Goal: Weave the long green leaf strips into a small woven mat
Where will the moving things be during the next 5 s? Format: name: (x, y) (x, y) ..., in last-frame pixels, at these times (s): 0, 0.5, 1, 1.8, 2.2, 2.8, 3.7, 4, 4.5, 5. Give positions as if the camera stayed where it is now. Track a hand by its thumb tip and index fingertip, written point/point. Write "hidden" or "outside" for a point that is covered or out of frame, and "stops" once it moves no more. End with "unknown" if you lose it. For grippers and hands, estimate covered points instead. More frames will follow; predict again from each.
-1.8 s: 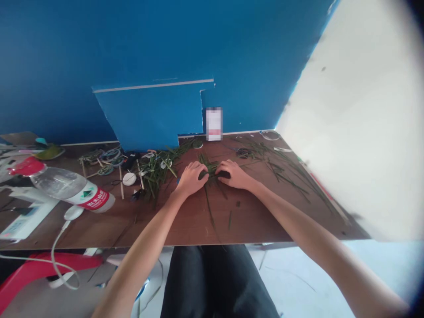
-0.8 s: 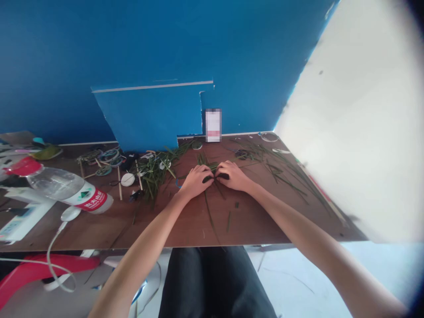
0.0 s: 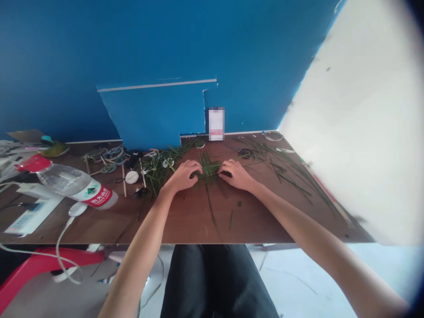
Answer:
left hand: (196, 176)/(203, 176) (197, 183)/(200, 180) (197, 184)/(200, 181) (197, 183)/(200, 181) (200, 187)/(200, 182) (198, 183)/(200, 181) (201, 181)/(204, 183) stops

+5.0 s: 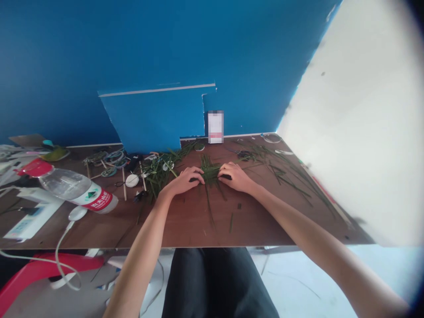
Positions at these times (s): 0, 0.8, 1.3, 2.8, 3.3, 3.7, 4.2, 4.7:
left hand: (200, 182)/(203, 186) (200, 181)/(203, 185) (202, 180)/(203, 181) (205, 179)/(205, 179) (195, 185)/(205, 180) (196, 185)/(205, 181) (196, 184)/(204, 179) (202, 185)/(204, 173)

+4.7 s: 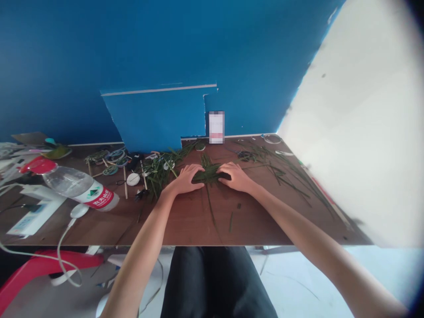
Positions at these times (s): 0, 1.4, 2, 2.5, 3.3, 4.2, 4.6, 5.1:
left hand: (202, 184)/(205, 173) (206, 179)/(205, 164) stops

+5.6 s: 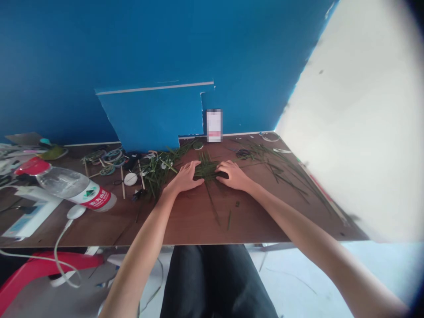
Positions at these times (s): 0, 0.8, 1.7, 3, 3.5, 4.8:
right hand: (217, 177)/(215, 173) (217, 177)/(215, 173) (220, 173)/(216, 168) (215, 179)/(213, 158) (218, 173)/(214, 166) (216, 179)/(215, 179)

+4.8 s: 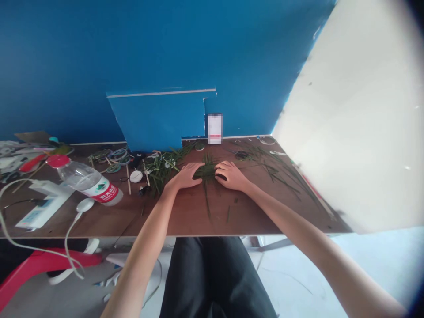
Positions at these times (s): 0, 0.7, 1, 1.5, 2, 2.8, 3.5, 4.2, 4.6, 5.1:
left hand: (200, 180)/(205, 165) (200, 178)/(204, 167) (202, 177)/(203, 170) (203, 177)/(204, 173) (202, 180)/(201, 179) (201, 177)/(201, 179) (202, 176)/(202, 178) (203, 174)/(203, 177) stops
right hand: (216, 177)/(215, 177) (217, 178)/(212, 166) (218, 176)/(216, 169) (218, 174)/(217, 174) stops

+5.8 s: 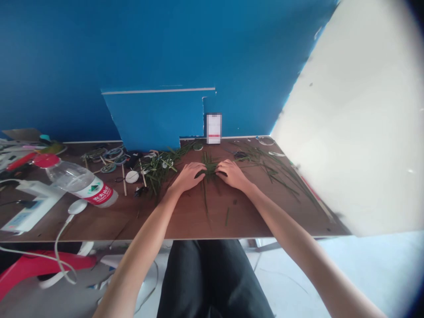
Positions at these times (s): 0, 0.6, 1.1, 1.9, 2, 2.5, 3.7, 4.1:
right hand: (217, 173)/(215, 173) (221, 170)/(217, 169) (232, 169)/(224, 170) (253, 162)/(248, 158) (252, 163)/(248, 160) (251, 162)/(248, 161) (257, 160)/(252, 157) (268, 160)/(266, 153)

